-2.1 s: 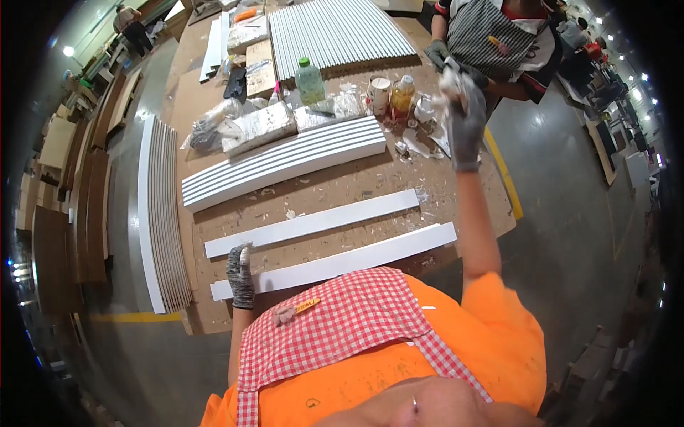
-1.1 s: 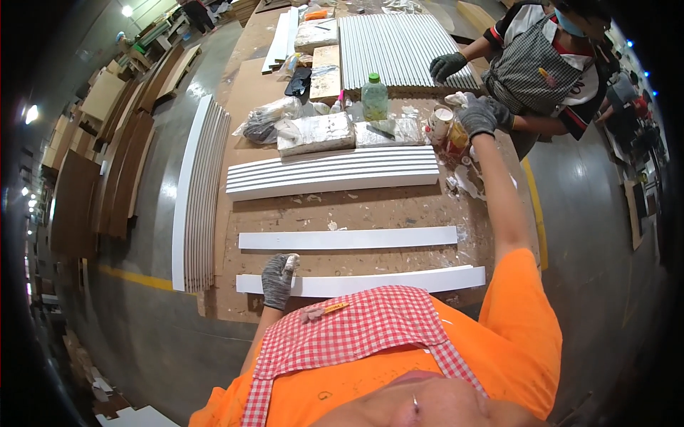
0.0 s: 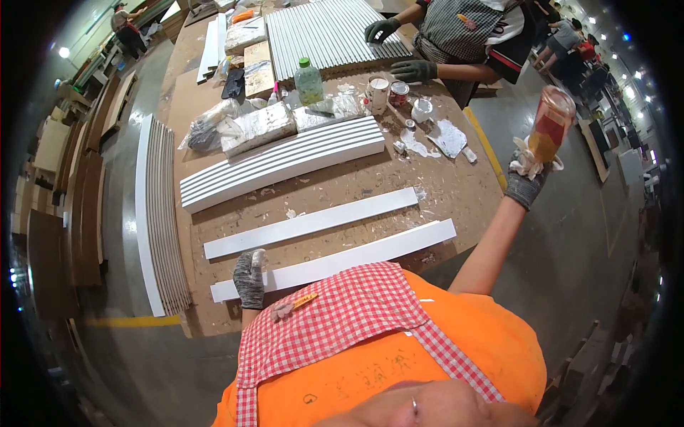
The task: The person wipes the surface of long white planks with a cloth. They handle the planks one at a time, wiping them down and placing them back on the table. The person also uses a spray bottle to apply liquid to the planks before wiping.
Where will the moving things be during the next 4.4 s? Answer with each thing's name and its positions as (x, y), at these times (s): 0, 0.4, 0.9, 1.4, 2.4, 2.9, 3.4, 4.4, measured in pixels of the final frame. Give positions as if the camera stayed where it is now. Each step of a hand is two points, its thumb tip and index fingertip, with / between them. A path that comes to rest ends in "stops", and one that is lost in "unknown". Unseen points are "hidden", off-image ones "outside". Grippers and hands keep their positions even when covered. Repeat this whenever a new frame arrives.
crumpled white cloth: (527, 160) (533, 131) (569, 190) (427, 82) (386, 78) (441, 86) (448, 154) (234, 251)
yellow bottle with red label: (550, 125) (493, 128) (600, 158) (406, 108) (390, 104) stops
long white plank: (311, 223) (311, 223) (311, 223) (311, 223) (312, 225) (307, 229) (300, 235) (286, 251)
left hand: (257, 257)/(259, 255) (256, 257)/(260, 255) (257, 257)/(260, 253) (257, 257)/(260, 255) (220, 262)/(213, 244) (205, 274)/(196, 252) (172, 268)/(181, 257) (175, 264)/(181, 269)
right hand: (535, 147)/(558, 138) (525, 133)/(539, 132) (572, 175)/(578, 171) (425, 86)/(426, 77) (387, 79)/(390, 68) (445, 71)/(447, 61) (460, 143)/(450, 137) (237, 262)/(238, 251)

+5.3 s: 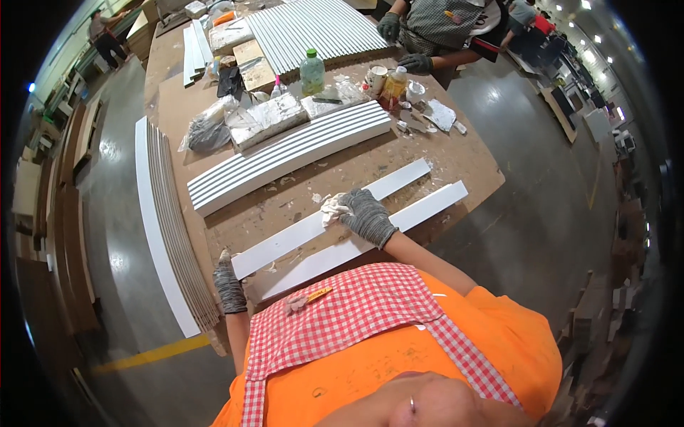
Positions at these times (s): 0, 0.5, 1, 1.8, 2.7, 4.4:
crumpled white cloth: (333, 209) (328, 193) (330, 195) (462, 148) (310, 189) (319, 36)
long white plank: (328, 219) (336, 195) (341, 196) stops
left hand: (223, 251)/(236, 257) (239, 222)/(258, 227) (247, 231)/(255, 241) (230, 240)/(231, 246) (287, 200)/(294, 194) (215, 256)/(219, 249)
right hand: (337, 214)/(340, 203) (331, 196)/(330, 191) (332, 195)/(332, 184) (477, 143)/(464, 137) (309, 173)/(302, 175) (324, 28)/(326, 19)

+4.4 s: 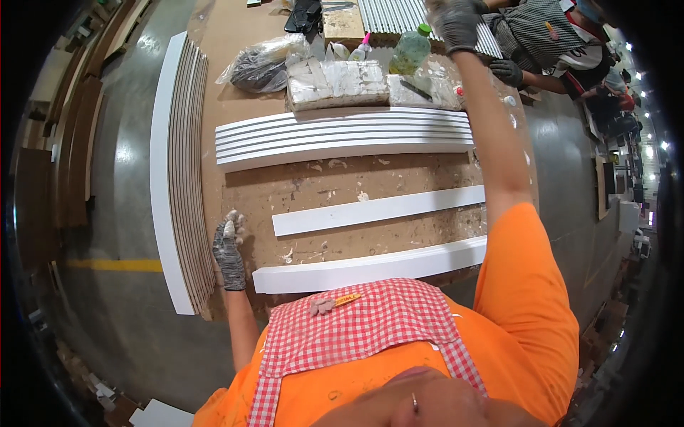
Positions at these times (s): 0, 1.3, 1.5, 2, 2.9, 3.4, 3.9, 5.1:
crumpled white cloth: (436, 13) (525, 67) (517, 131) (536, 103) (568, 116) (402, 22) (385, 67) (285, 227)
clear bottle with green cap: (410, 51) (478, 41) (535, 76) (484, 115) (519, 82) (399, 50) (402, 55) (402, 55)
left hand: (228, 225)/(234, 215) (226, 214)/(232, 208) (250, 215)/(241, 199) (284, 235)/(275, 196) (279, 239)/(273, 211) (295, 251)/(277, 209) (293, 233)/(286, 204) (279, 219)/(272, 206)
right hand: (446, 7)/outside (530, 54)/(518, 46) (542, 121)/(528, 106) (537, 114)/(547, 105) (575, 124)/(568, 108) (404, 22)/(409, 12) (386, 92)/(385, 72) (291, 242)/(295, 227)

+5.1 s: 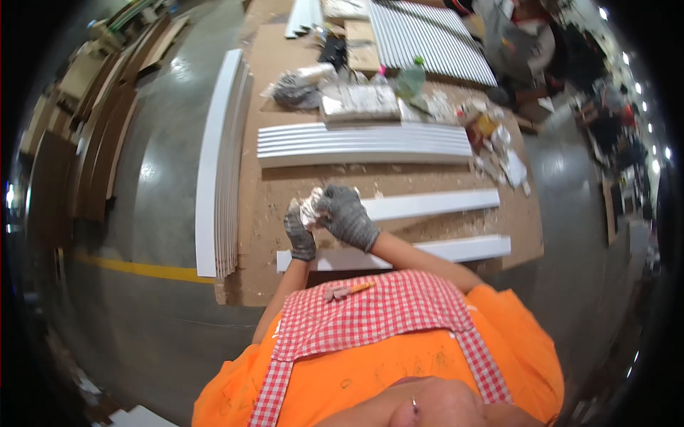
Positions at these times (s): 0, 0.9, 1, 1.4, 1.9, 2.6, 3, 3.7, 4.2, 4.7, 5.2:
crumpled white cloth: (313, 208) (369, 194) (364, 196) (363, 194) (313, 210) (344, 206) (333, 204) (315, 206) (421, 197) (318, 203) (427, 205)
left hand: (305, 213)/(300, 203) (295, 204)/(307, 202) (296, 205)/(308, 203) (297, 206)/(310, 206) (294, 211)/(298, 202) (291, 207)/(304, 207) (295, 206)/(307, 205) (294, 201)/(302, 201) (296, 197)/(308, 196) (290, 192)/(306, 187) (289, 195)/(302, 195)
right hand: (317, 221)/(321, 209) (369, 202)/(373, 193) (363, 205)/(367, 196) (371, 201)/(376, 191) (326, 221)/(328, 208) (347, 217)/(354, 203) (342, 215)/(345, 204) (321, 218)/(327, 202) (419, 199)/(427, 193) (315, 220)/(319, 204) (421, 209)/(425, 202)

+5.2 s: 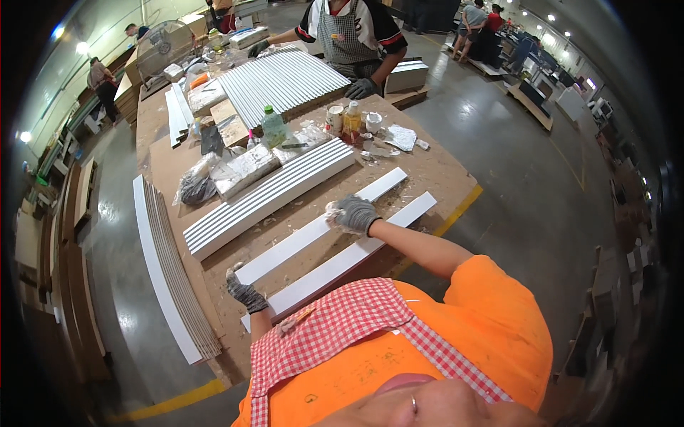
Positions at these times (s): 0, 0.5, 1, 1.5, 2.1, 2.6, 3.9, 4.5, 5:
crumpled white cloth: (333, 216) (275, 246) (264, 255) (332, 223) (254, 267) (353, 201) (287, 234) (275, 255) (315, 230)
right hand: (330, 221)/(332, 214) (276, 254)/(279, 246) (267, 268)/(268, 254) (327, 228)/(332, 224) (261, 270)/(261, 262) (355, 208)/(355, 203) (286, 241)/(290, 233) (281, 262)/(278, 249) (311, 233)/(319, 226)

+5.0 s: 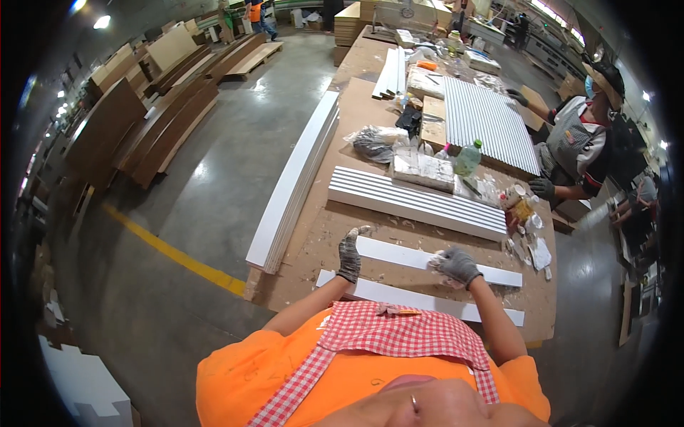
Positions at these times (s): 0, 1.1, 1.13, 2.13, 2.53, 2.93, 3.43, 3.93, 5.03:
crumpled white cloth: (437, 264) (427, 258) (419, 256) (442, 259) (364, 241) (375, 249) (430, 259) (356, 234) (363, 236)
left hand: (354, 230)/(368, 230) (351, 232)/(366, 233) (352, 232)/(366, 232) (346, 230)/(359, 235) (346, 228)/(359, 231) (347, 231)/(360, 236) (350, 229)/(363, 231) (338, 227)/(355, 225) (345, 230)/(354, 225)
right hand: (433, 263)/(441, 263) (425, 261)/(430, 258) (416, 258)/(422, 255) (438, 261)/(444, 262) (362, 248)/(368, 243) (376, 258)/(380, 250) (428, 260)/(433, 260) (356, 244)/(359, 236) (360, 244)/(363, 236)

